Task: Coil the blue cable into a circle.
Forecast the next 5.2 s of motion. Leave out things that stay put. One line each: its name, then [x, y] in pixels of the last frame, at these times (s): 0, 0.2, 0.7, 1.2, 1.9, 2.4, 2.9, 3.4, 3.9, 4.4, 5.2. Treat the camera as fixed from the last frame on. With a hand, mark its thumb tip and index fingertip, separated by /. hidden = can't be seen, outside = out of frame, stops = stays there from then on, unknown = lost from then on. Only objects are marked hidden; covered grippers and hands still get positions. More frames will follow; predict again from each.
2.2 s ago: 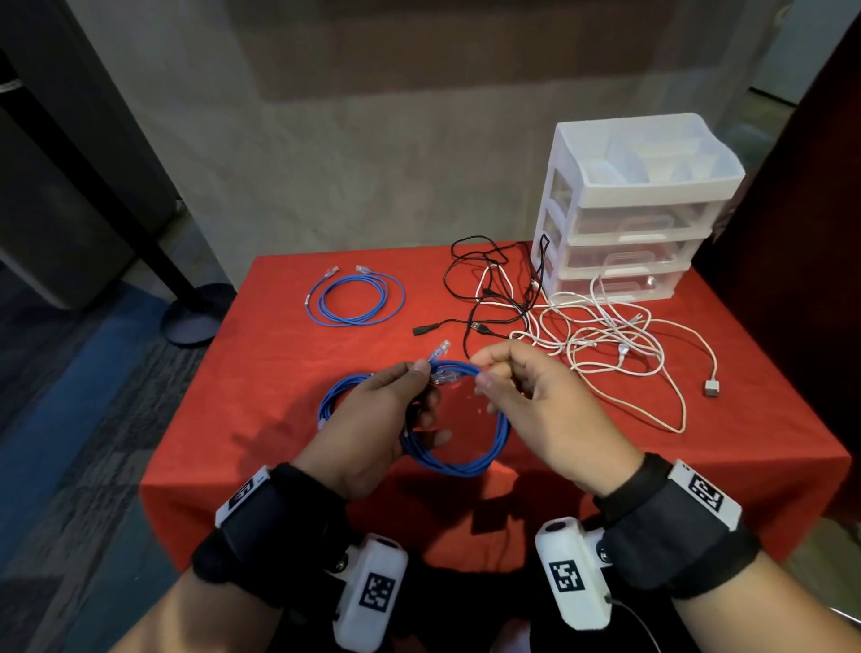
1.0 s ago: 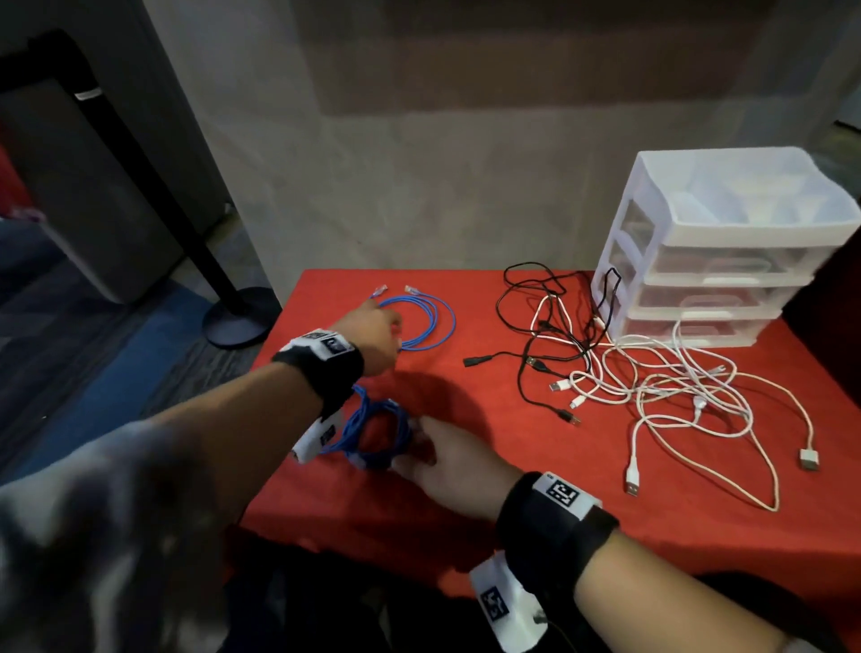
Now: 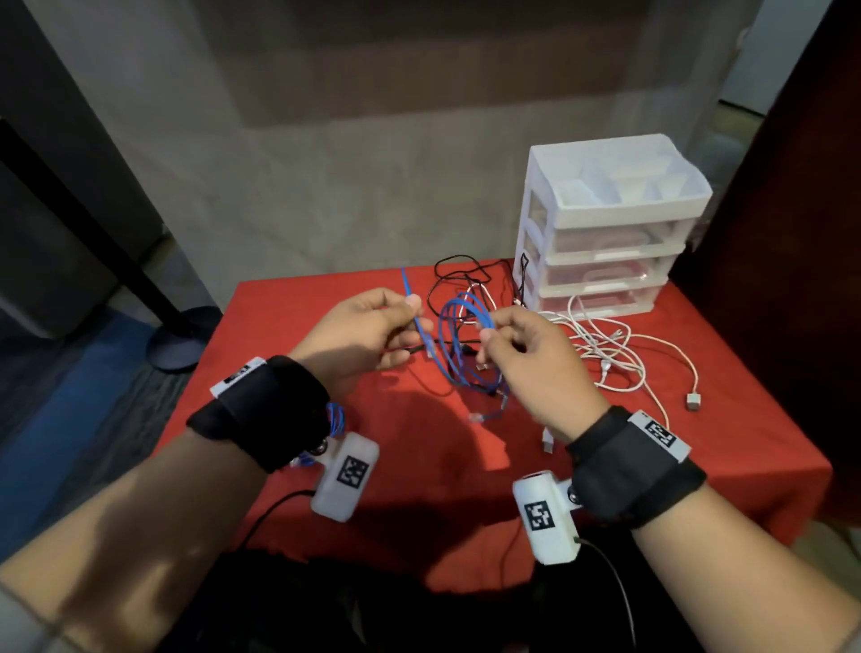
blue ethernet cable: [460, 343] [481, 347] [446, 363] [487, 409] [479, 415] [478, 425] [473, 416] [463, 395] [436, 381] [441, 402] [430, 392]
left hand: [417, 294]/[417, 305] [344, 279]/[351, 281] [426, 365]/[432, 368] [431, 408]/[443, 405] [426, 389]/[441, 382] [456, 361]/[471, 396] [429, 348]/[442, 377] [384, 326]/[394, 353] [388, 343]/[409, 365] [417, 344]/[429, 367] [389, 339]/[401, 368]
right hand: [484, 334]/[479, 335] [533, 328]/[528, 328] [510, 301]/[491, 323] [519, 362]/[502, 367] [525, 372]/[500, 363] [489, 372]/[460, 373] [488, 361]/[479, 383] [499, 367]/[500, 379] [464, 396]/[456, 402] [483, 372]/[471, 384] [468, 397]/[482, 417]

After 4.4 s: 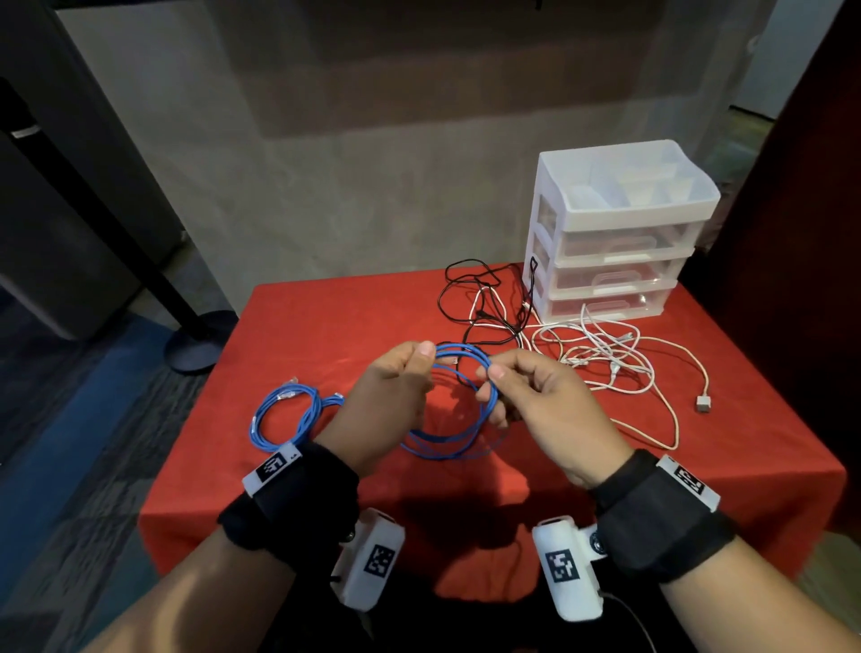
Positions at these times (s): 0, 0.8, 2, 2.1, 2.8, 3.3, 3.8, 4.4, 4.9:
blue ethernet cable: [451, 397] [440, 388] [417, 380] [412, 381] [423, 385] [430, 388] [405, 396] [420, 396] [460, 404]
left hand: [427, 341]/[439, 363] [400, 337]/[412, 365] [390, 319]/[389, 354] [379, 323]/[388, 356] [378, 339]/[402, 363] [400, 330]/[427, 349] [379, 347]/[385, 375] [395, 357]/[392, 376] [424, 351]/[433, 379]
right hand: [492, 370]/[480, 381] [477, 394]/[491, 414] [460, 378]/[471, 394] [461, 389]/[473, 404] [463, 403]/[446, 409] [472, 397]/[469, 379] [492, 402]/[488, 415] [468, 366]/[472, 375] [459, 373]/[455, 341]

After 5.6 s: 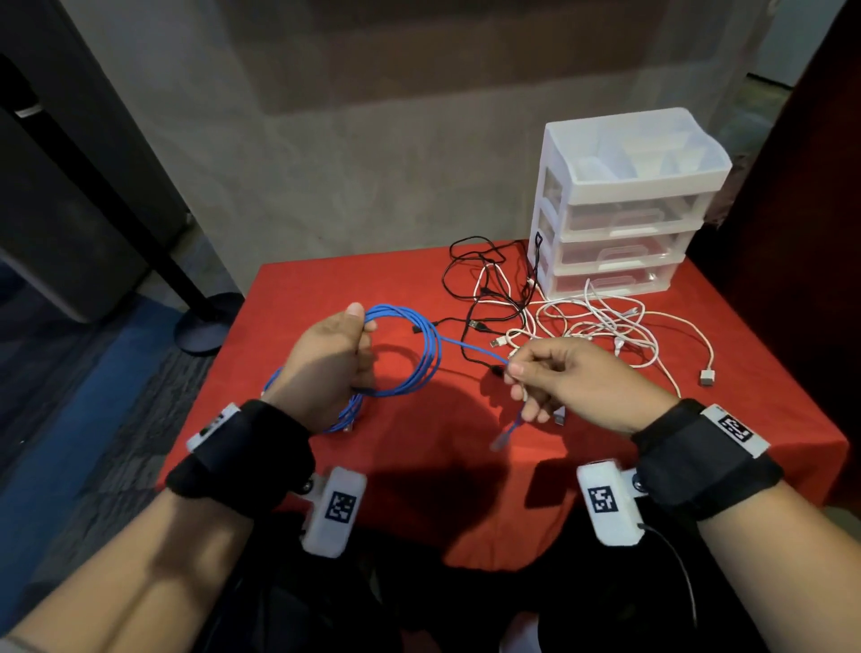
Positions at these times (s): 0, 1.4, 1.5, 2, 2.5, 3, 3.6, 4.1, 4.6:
blue ethernet cable: [401, 351] [468, 395] [468, 400] [487, 422] [464, 404] [473, 404] [456, 387] [462, 380] [456, 405]
left hand: [355, 302]/[369, 325] [460, 327]/[476, 357] [461, 338]/[475, 363] [472, 370]/[460, 338] [447, 364]/[453, 347] [453, 373]/[462, 380] [420, 342]/[433, 355] [418, 373]/[427, 384] [421, 376]/[417, 378]
right hand: [511, 365]/[512, 382] [480, 343]/[469, 343] [477, 345]/[470, 348] [457, 344]/[459, 341] [465, 368]/[469, 365] [474, 381]/[474, 351] [478, 364]/[475, 346] [487, 363]/[485, 346] [468, 356]/[463, 371]

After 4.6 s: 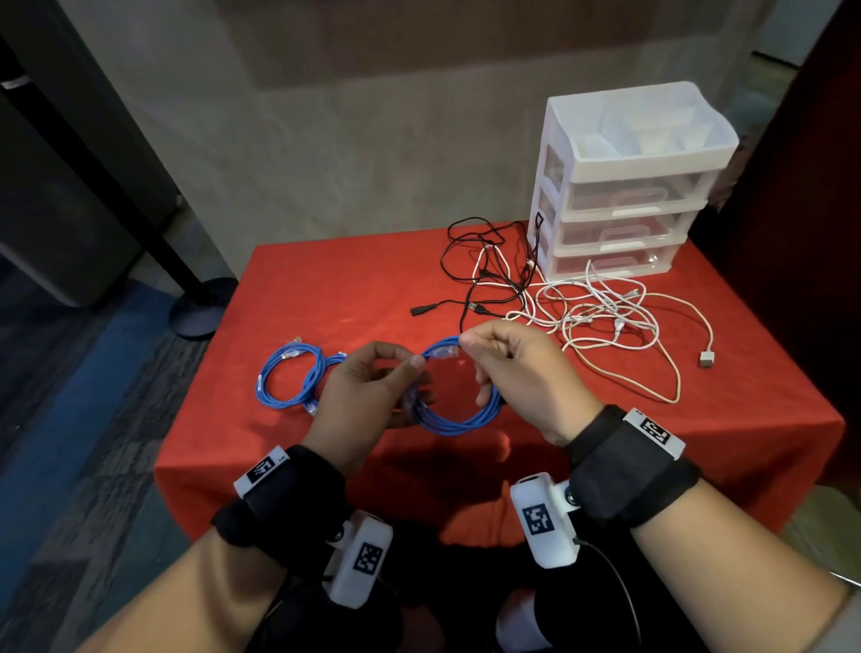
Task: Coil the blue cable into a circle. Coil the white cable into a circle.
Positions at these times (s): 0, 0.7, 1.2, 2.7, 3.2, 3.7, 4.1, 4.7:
blue ethernet cable: [456, 386] [469, 361] [466, 380] [430, 390] [413, 391] [271, 355] [289, 353] [277, 356]
white USB cable: [596, 316] [596, 316] [596, 316] [596, 316] [596, 316] [596, 316] [589, 315] [557, 336]
left hand: [420, 358]/[416, 360] [399, 338]/[399, 342] [446, 369]/[436, 372] [406, 371]/[404, 365] [372, 380]/[379, 381] [235, 358]/[241, 361] [283, 331]/[290, 334] [511, 372]/[510, 400]
right hand: [468, 337]/[463, 352] [491, 313]/[482, 330] [473, 324]/[461, 335] [449, 355]/[443, 364] [439, 360]/[435, 355] [470, 362]/[466, 368] [569, 352]/[548, 351] [512, 380]/[509, 380]

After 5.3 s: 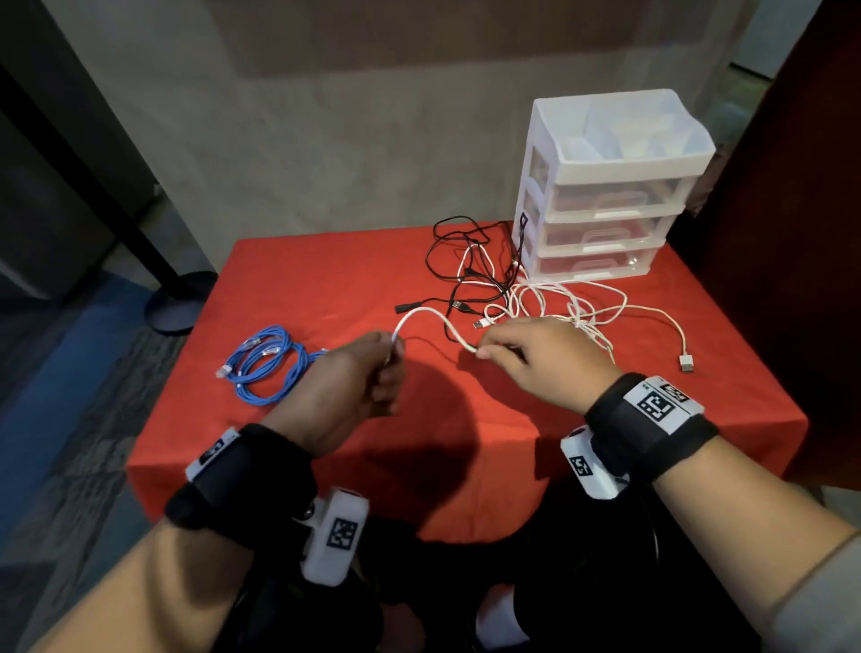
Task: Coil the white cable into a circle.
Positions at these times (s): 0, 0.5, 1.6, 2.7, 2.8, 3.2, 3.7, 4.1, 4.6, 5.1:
white USB cable: [437, 319] [453, 374] [434, 355] [426, 377] [413, 367] [392, 353] [446, 367] [366, 317] [304, 285] [354, 300]
left hand: [395, 343]/[405, 350] [426, 344]/[431, 367] [417, 339]/[416, 347] [407, 330]/[425, 358] [392, 325]/[406, 346] [364, 296]/[381, 312] [428, 350]/[436, 384] [338, 295]/[348, 320] [282, 243]/[296, 268] [325, 254]/[331, 271]
right hand: [480, 350]/[481, 357] [444, 393]/[460, 365] [439, 339]/[444, 349] [433, 334]/[449, 351] [449, 319]/[458, 336] [432, 395]/[448, 402] [434, 376]/[452, 376] [497, 401]/[489, 334] [500, 347]/[501, 314] [422, 302]/[412, 327]

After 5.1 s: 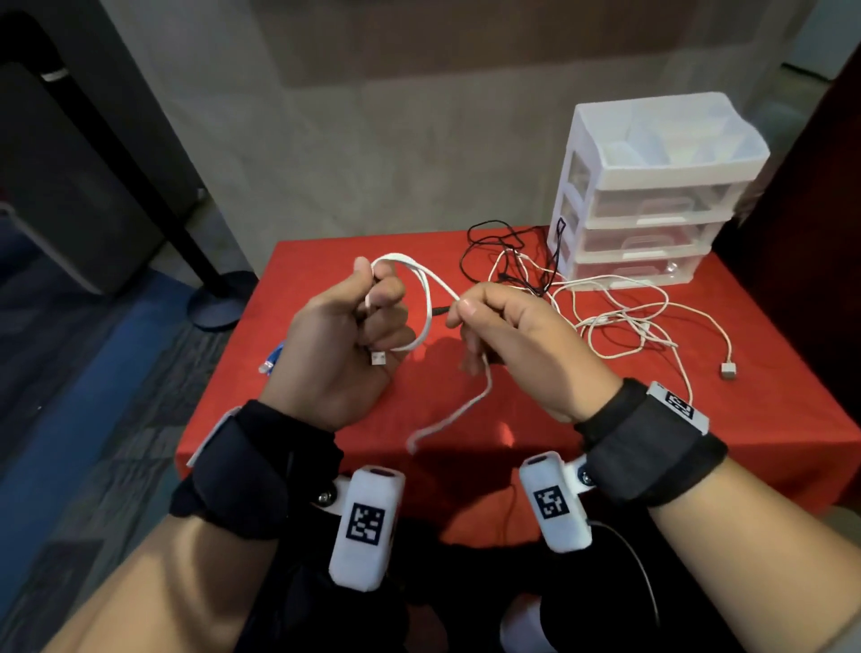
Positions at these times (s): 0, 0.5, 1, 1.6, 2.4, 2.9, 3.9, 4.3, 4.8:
white USB cable: [408, 303] [448, 368] [467, 389] [471, 359] [461, 349] [462, 393] [461, 357] [475, 348] [472, 366]
left hand: [373, 257]/[380, 274] [444, 316]/[450, 349] [450, 328]/[447, 338] [457, 347]/[457, 335] [452, 333]/[458, 356] [469, 343]/[456, 370] [436, 302]/[429, 336] [445, 300]/[450, 329] [454, 316]/[453, 348]
right hand: [464, 306]/[454, 330] [453, 390]/[456, 399] [479, 328]/[477, 349] [466, 360]/[472, 314] [470, 355]/[481, 357] [489, 346]/[489, 353] [497, 353]/[505, 369] [493, 355]/[503, 336] [502, 388]/[493, 378]

